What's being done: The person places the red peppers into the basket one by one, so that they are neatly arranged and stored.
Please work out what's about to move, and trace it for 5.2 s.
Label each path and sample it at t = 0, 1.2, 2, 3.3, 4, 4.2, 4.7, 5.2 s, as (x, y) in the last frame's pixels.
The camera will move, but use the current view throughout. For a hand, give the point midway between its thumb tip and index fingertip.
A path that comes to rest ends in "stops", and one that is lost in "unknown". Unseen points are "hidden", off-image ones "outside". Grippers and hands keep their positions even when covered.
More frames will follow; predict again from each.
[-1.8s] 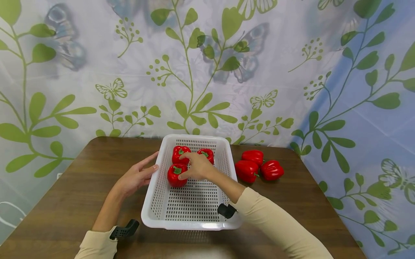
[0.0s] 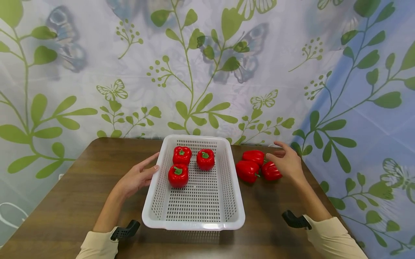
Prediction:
red bell pepper: (271, 171) (271, 171) (272, 171) (272, 172) (272, 172) (272, 172) (278, 163) (272, 153)
right hand: (274, 148) (283, 160) (281, 163) (279, 169) (278, 170) (278, 169) (283, 159) (278, 148)

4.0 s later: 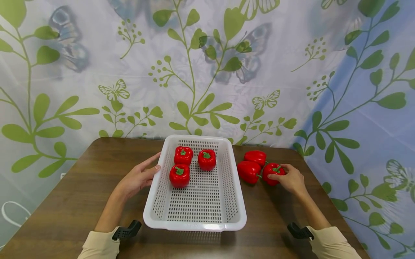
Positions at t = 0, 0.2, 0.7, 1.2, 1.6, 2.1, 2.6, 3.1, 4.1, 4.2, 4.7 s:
red bell pepper: (274, 173) (274, 173) (280, 164) (275, 154) (263, 150) (239, 152) (223, 158) (213, 167) (209, 174) stops
right hand: (279, 170) (279, 169) (285, 160) (280, 149) (266, 145) (243, 149) (225, 155) (216, 164) (211, 173) stops

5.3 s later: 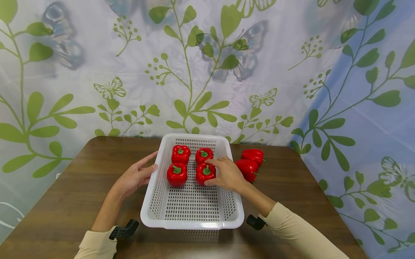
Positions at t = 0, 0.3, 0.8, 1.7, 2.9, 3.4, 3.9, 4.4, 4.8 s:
right hand: (208, 173) (208, 173) (208, 173) (208, 173) (211, 163) (229, 153) (246, 155) (254, 164) (253, 168)

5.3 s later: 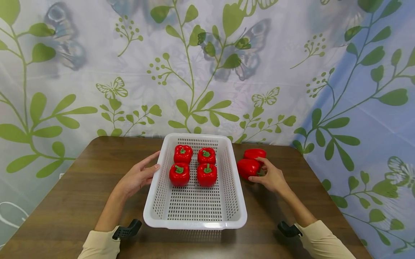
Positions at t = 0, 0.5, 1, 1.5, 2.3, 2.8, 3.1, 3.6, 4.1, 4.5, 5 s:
red bell pepper: (248, 169) (248, 169) (248, 170) (249, 166) (252, 160) (252, 155) (249, 152) (236, 147) (217, 149) (202, 156) (186, 168)
right hand: (257, 168) (257, 169) (256, 169) (257, 164) (258, 154) (259, 150) (254, 148) (242, 143) (221, 145) (205, 153) (189, 165)

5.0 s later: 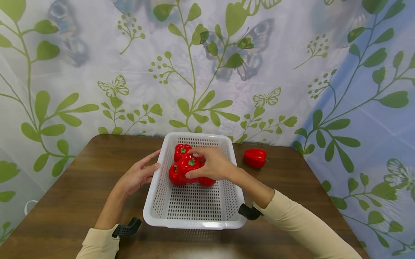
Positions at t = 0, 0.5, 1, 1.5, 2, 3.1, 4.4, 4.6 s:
red bell pepper: (189, 168) (186, 172) (181, 184) (179, 191) (178, 192) stops
right hand: (190, 164) (187, 169) (182, 182) (179, 191) (178, 190) (178, 193) (215, 160) (229, 154)

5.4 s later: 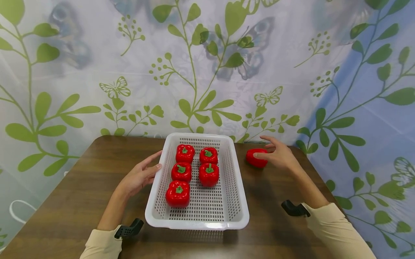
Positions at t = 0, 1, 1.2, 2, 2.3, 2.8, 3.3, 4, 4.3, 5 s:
red bell pepper: (257, 158) (257, 158) (257, 158) (257, 156) (258, 156) (263, 156) (263, 154) (260, 153) (256, 150) (233, 154)
right hand: (261, 145) (268, 154) (267, 155) (267, 156) (268, 157) (272, 155) (271, 152) (266, 149) (261, 147) (241, 153)

